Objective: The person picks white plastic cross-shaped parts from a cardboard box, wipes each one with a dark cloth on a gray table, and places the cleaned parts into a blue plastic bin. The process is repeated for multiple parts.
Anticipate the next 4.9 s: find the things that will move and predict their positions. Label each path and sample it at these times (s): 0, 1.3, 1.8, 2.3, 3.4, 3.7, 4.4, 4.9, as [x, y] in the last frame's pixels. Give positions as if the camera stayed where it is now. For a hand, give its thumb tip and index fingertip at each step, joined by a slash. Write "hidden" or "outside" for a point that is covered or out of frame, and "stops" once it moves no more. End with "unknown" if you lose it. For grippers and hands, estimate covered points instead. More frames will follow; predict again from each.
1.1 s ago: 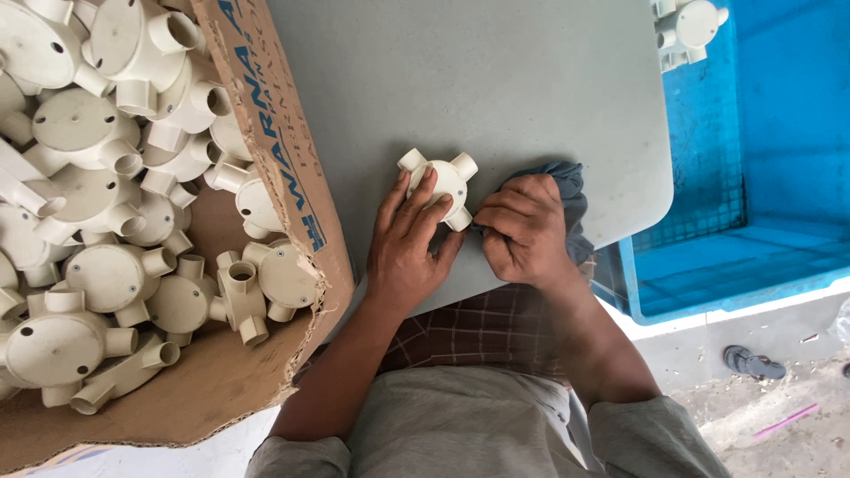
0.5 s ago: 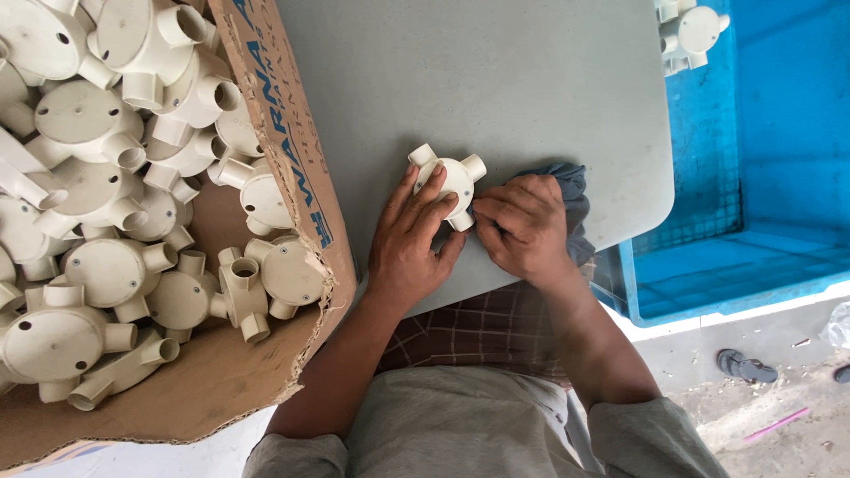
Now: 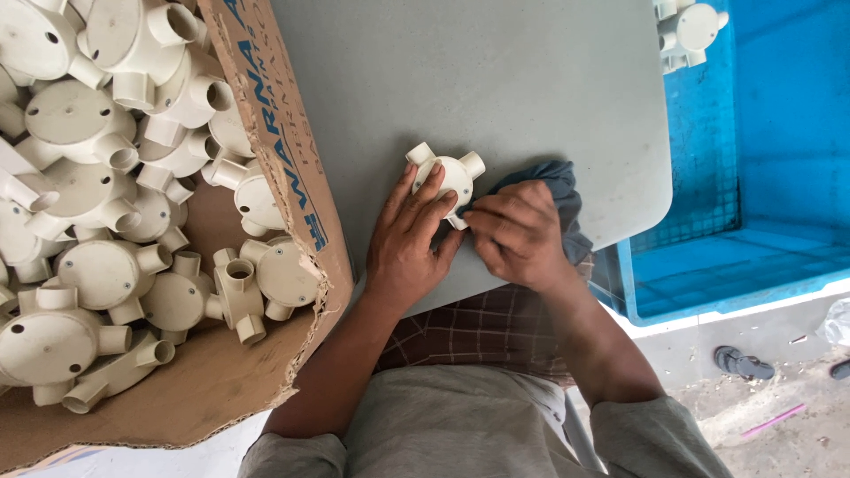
white plastic cross-shaped junction box: [442, 185] [442, 196] [443, 188] [464, 199] stops
dark blue cloth: [555, 198] [556, 198] [559, 198] [529, 190] [537, 191] [549, 197] [554, 190] [544, 191]
left hand: [466, 222]/[456, 194] [466, 233]/[467, 205] [467, 228]/[459, 204] [466, 243]/[454, 204] [461, 228]/[445, 173] [464, 236]/[445, 175] [460, 238]/[439, 170] [460, 236]/[437, 172]
right hand: [478, 221]/[464, 219] [482, 203]/[483, 199] [496, 194]/[489, 189] [489, 231]/[496, 209] [481, 234]/[466, 216] [470, 195]/[461, 167] [493, 206]/[483, 184] [465, 238]/[456, 214]

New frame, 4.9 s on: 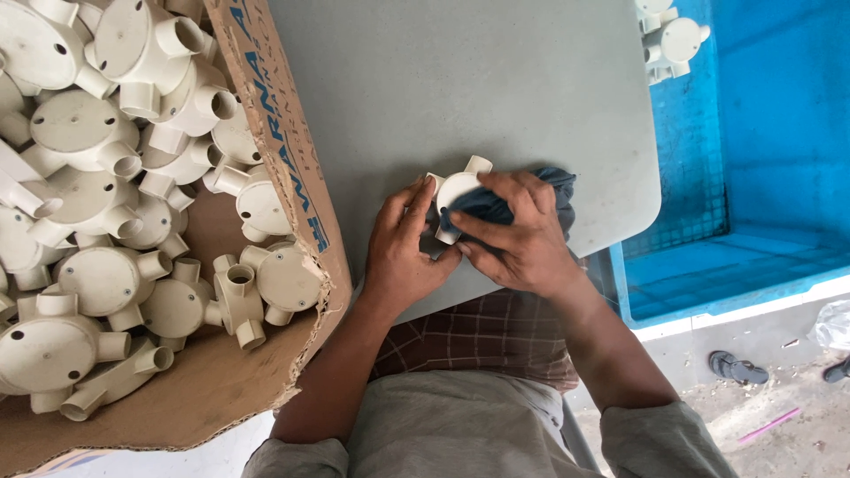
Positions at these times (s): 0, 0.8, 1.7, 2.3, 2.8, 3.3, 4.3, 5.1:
white plastic cross-shaped junction box: [462, 200] [462, 200] [500, 201] [773, 162] outside [790, 81] [654, 97] [650, 92]
dark blue cloth: [538, 197] [550, 194] [519, 227] stops
left hand: [457, 241]/[434, 179] [459, 239]/[434, 179] [512, 256]/[443, 192] [740, 238]/[756, 112] outside [740, 121]/[801, 42] [620, 104]/[644, 105] [604, 121]/[632, 113]
right hand: [462, 243]/[453, 219] [454, 220]/[449, 182] [526, 231]/[548, 183] [760, 206]/[818, 168] outside [768, 117]/[801, 110] [639, 121]/[649, 125] [644, 112]/[665, 103]

